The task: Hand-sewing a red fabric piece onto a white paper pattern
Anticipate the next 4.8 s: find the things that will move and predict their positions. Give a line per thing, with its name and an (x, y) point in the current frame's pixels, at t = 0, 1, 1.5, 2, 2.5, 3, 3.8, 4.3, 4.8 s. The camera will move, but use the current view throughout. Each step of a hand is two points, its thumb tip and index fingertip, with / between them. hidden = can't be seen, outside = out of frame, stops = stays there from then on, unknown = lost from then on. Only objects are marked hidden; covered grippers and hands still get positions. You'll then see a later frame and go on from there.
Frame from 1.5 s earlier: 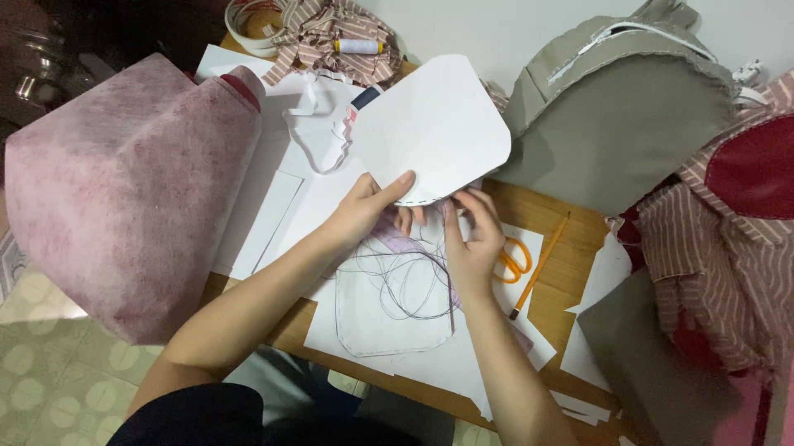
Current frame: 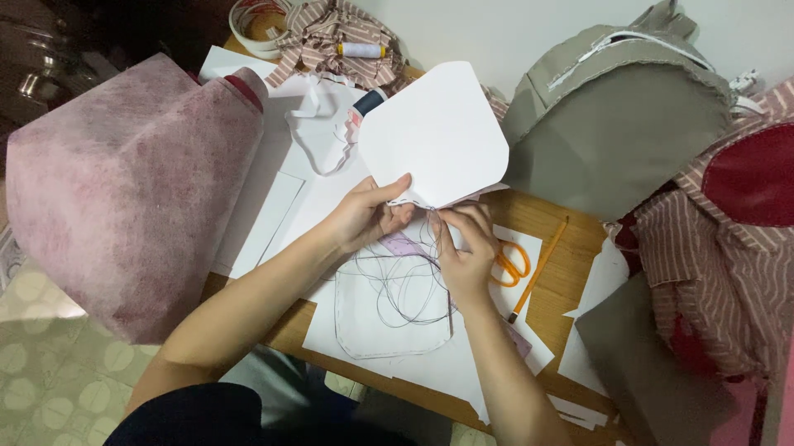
white paper pattern with red fabric backing: (433, 134) (431, 141) (433, 146) (428, 146) (421, 144) (416, 143) (416, 143) (420, 146) (402, 132)
left hand: (403, 173)/(408, 187) (428, 185)/(412, 171) (428, 199)/(412, 170) (422, 191)/(410, 162) (411, 176)/(402, 156) (408, 173)/(400, 156) (406, 172)/(399, 158) (408, 174)/(398, 160) (392, 161)/(383, 156)

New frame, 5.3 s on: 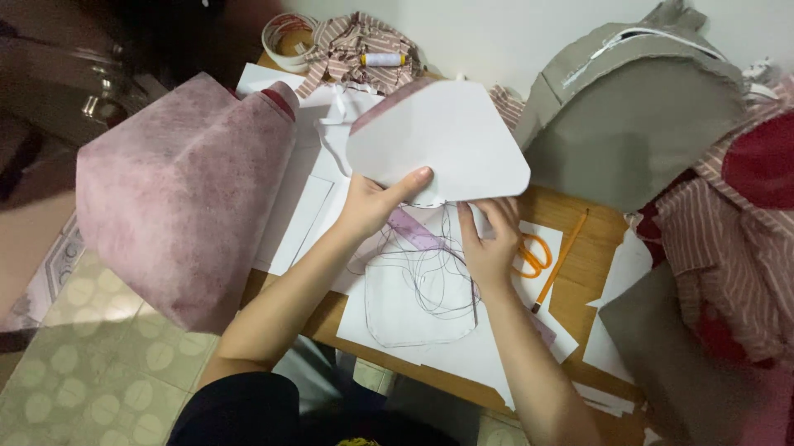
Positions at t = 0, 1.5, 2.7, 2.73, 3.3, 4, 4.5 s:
white paper pattern with red fabric backing: (438, 142) (382, 111) (464, 216) (464, 216) (446, 166) (455, 181) (457, 185)
needle with dark thread: (433, 264) (418, 280) (404, 304) (404, 304) (409, 292) (403, 298) (403, 301)
left hand: (423, 178)/(413, 163) (368, 159)/(367, 136) (427, 232)/(428, 219) (427, 233)/(428, 220) (415, 200)/(418, 182) (421, 210)/(422, 190) (422, 212)/(421, 192)
right hand: (459, 202)/(465, 202) (480, 222)/(483, 219) (516, 218)/(522, 208) (516, 217)/(522, 207) (453, 248)/(464, 243) (428, 258)/(440, 250) (433, 253)/(436, 264)

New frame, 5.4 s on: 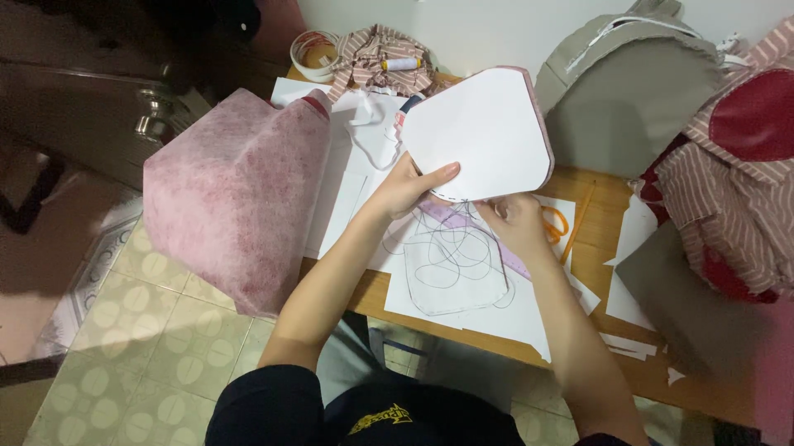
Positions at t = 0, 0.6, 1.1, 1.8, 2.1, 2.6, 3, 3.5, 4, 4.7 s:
white paper pattern with red fabric backing: (478, 135) (483, 141) (472, 130) (400, 85) (351, 72) (468, 115) (486, 135) (486, 133) (434, 91) (378, 74)
needle with dark thread: (454, 245) (455, 246) (462, 231) (480, 189) (480, 163) (464, 210) (456, 231) (461, 227) (477, 197) (488, 156)
left hand: (454, 167)/(451, 152) (458, 172)/(453, 157) (451, 163)/(448, 148) (401, 128)/(401, 123) (367, 116)/(368, 117) (452, 148)/(446, 138) (467, 166)/(459, 157) (465, 165)/(454, 156) (425, 133)/(419, 128) (380, 111)/(376, 111)
right hand: (477, 202)/(487, 207) (475, 205)/(499, 228) (484, 198)/(491, 201) (527, 185)/(526, 183) (580, 173)/(581, 176) (525, 188)/(537, 185) (475, 207)/(487, 210) (482, 202)/(478, 200) (498, 184)/(496, 182) (589, 165)/(591, 164)

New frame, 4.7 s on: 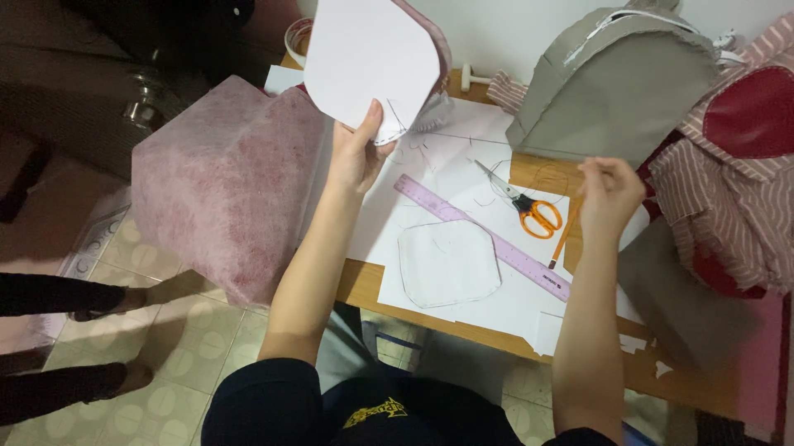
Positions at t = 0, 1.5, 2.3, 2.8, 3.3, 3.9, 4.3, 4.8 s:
white paper pattern with red fabric backing: (373, 64) (391, 73) (475, 143) (467, 122) (490, 155) (475, 144) (464, 150) (489, 181)
needle with dark thread: (484, 151) (479, 174) (458, 222) (474, 199) (472, 190) (476, 177) (480, 178) (482, 208)
left hand: (375, 103)/(371, 102) (389, 120)/(380, 96) (454, 170)/(448, 146) (447, 159)/(438, 139) (461, 174)/(466, 156) (443, 157)/(461, 138) (443, 158)/(458, 140) (467, 190)/(476, 160)
right hand: (586, 161)/(587, 161) (615, 188)/(650, 146) (474, 204)/(475, 196) (495, 183)/(505, 174) (483, 186)/(487, 178) (494, 190)/(498, 190) (536, 183)/(539, 172) (483, 195)/(485, 185)

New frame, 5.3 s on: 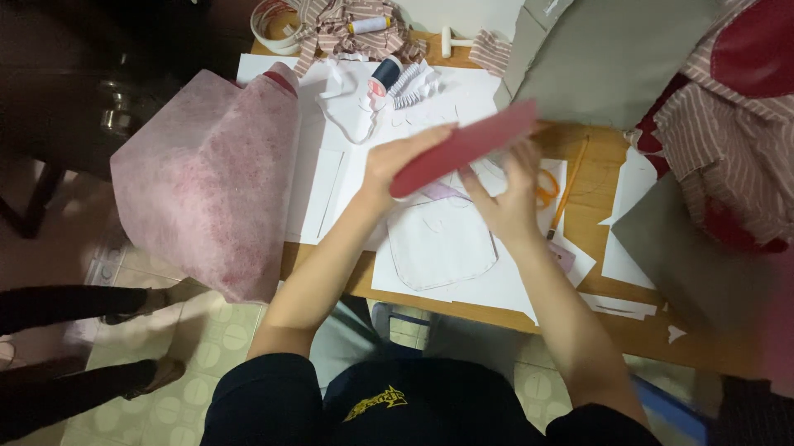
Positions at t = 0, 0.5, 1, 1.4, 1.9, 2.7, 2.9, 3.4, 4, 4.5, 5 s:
white paper pattern with red fabric backing: (464, 147) (439, 120) (468, 152) (468, 153) (416, 117) (465, 132) (464, 132) (464, 123) (445, 115) (393, 88) (265, 83)
needle with dark thread: (466, 178) (467, 145) (462, 148) (458, 151) (453, 154) (455, 175) (455, 191) (454, 200) (446, 201) (445, 177) (454, 142)
left hand: (443, 165)/(448, 131) (421, 150)/(430, 111) (442, 165)/(454, 134) (444, 165)/(453, 135) (397, 121)/(409, 101) (432, 142)/(442, 130) (433, 150)/(438, 139) (443, 144)/(440, 140) (425, 146)/(424, 138) (390, 123)/(387, 111) (290, 128)/(299, 115)
right hand: (465, 169)/(483, 147) (509, 149)/(505, 148) (460, 167)/(473, 144) (465, 169)/(470, 162) (492, 199)/(496, 205) (474, 154)/(473, 146) (460, 176)/(464, 164) (463, 176)/(467, 172) (477, 164)/(492, 144) (499, 146)/(499, 145) (517, 134)/(520, 135)

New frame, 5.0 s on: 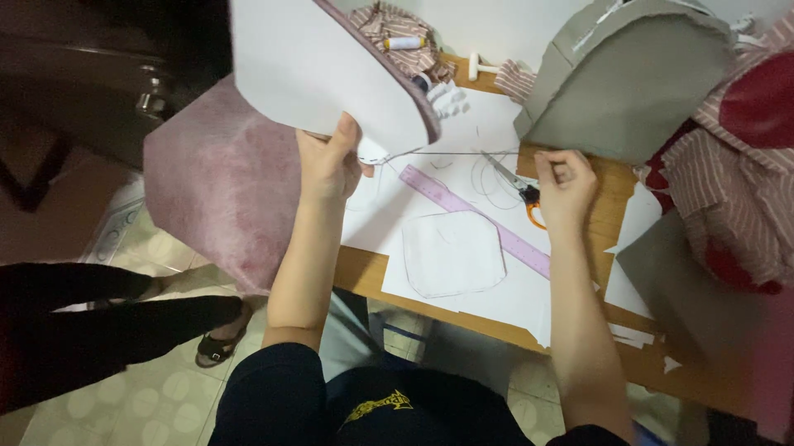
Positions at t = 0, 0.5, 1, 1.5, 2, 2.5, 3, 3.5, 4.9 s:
white paper pattern with red fabric backing: (329, 72) (110, 61) (452, 32) (506, 101) (502, 95) (514, 102) (526, 106) (536, 101) (537, 135)
needle with dark thread: (478, 159) (463, 142) (490, 166) (491, 172) (492, 174) (505, 182) (510, 186) (511, 186) (510, 194)
left hand: (344, 115)/(352, 106) (185, 108)/(187, 87) (429, 82)/(419, 110) (491, 130)/(479, 128) (487, 127)/(476, 126) (493, 147)/(476, 131) (493, 174)/(489, 137) (490, 171)/(486, 146) (500, 182)/(497, 162)
right hand: (537, 158)/(540, 159) (560, 158)/(563, 159) (558, 169)/(585, 125) (497, 171)/(499, 165) (500, 172)/(501, 167) (526, 161)/(520, 160) (535, 155)/(530, 162) (541, 153)/(535, 159) (558, 159)/(569, 151)

